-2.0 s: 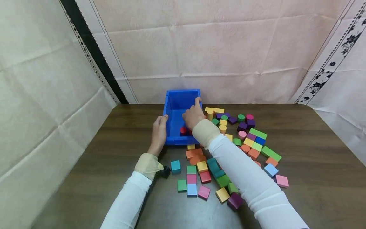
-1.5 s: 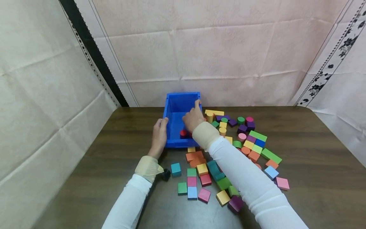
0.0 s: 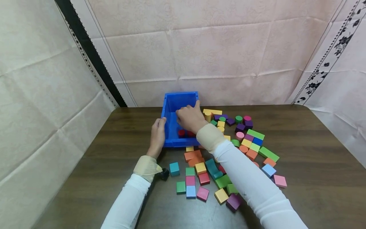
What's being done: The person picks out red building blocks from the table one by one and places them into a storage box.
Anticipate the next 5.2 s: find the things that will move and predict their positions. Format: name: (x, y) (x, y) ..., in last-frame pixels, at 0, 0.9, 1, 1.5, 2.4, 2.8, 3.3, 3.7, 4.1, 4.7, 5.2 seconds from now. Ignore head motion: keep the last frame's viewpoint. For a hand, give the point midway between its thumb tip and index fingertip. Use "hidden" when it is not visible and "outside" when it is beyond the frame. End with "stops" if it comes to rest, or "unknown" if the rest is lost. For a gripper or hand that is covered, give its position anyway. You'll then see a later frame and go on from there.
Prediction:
right hand: (176, 117) (177, 112) (180, 114) (188, 121) (198, 122) (201, 125) (207, 131) (218, 137) (233, 147) (234, 151) (234, 151)

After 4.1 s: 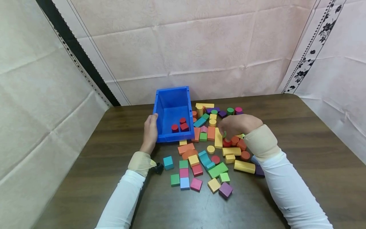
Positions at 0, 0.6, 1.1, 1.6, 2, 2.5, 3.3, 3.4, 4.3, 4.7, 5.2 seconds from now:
red cylinder block: (227, 142) (226, 142) (226, 143) (226, 141) (226, 139) (225, 138) (224, 137) (224, 137) (223, 136) (222, 136) (220, 134)
right hand: (224, 139) (225, 143) (225, 143) (224, 139) (222, 137) (221, 137) (222, 138) (222, 137) (220, 136) (221, 136) (217, 135)

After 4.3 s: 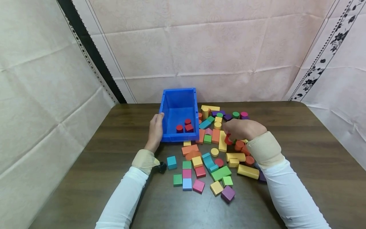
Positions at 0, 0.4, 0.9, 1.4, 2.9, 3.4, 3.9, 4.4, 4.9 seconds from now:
red cylinder block: (228, 139) (227, 138) (225, 137) (223, 134) (218, 131) (218, 130) (217, 129) stops
right hand: (226, 139) (226, 139) (223, 138) (221, 136) (215, 132) (214, 132) (214, 131) (213, 129) (213, 128)

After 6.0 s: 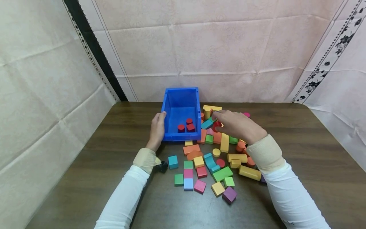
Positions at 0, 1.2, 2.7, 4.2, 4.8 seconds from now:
red cylinder block: (217, 126) (208, 119) (185, 115) (172, 119) (173, 123)
right hand: (213, 128) (205, 122) (182, 118) (168, 119) (170, 123)

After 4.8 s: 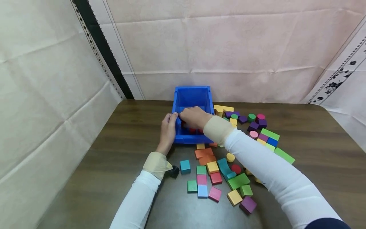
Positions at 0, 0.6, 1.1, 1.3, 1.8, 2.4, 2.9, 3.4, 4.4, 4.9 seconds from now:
right hand: (180, 124) (179, 121) (179, 118) (182, 120) (188, 121) (200, 121) (207, 130) (210, 148) (213, 180) (214, 183)

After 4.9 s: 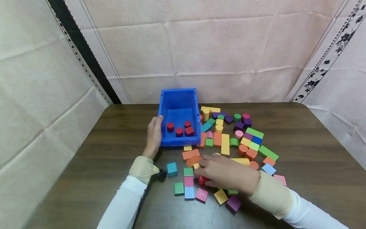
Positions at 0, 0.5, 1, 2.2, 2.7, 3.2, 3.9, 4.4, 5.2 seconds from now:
red cube block: (202, 181) (202, 182) hidden (201, 188) (201, 179) (200, 176) (198, 165) (199, 164) (200, 150)
right hand: (201, 183) (201, 184) (202, 187) (203, 190) (204, 186) (202, 182) (198, 171) (198, 169) (197, 156)

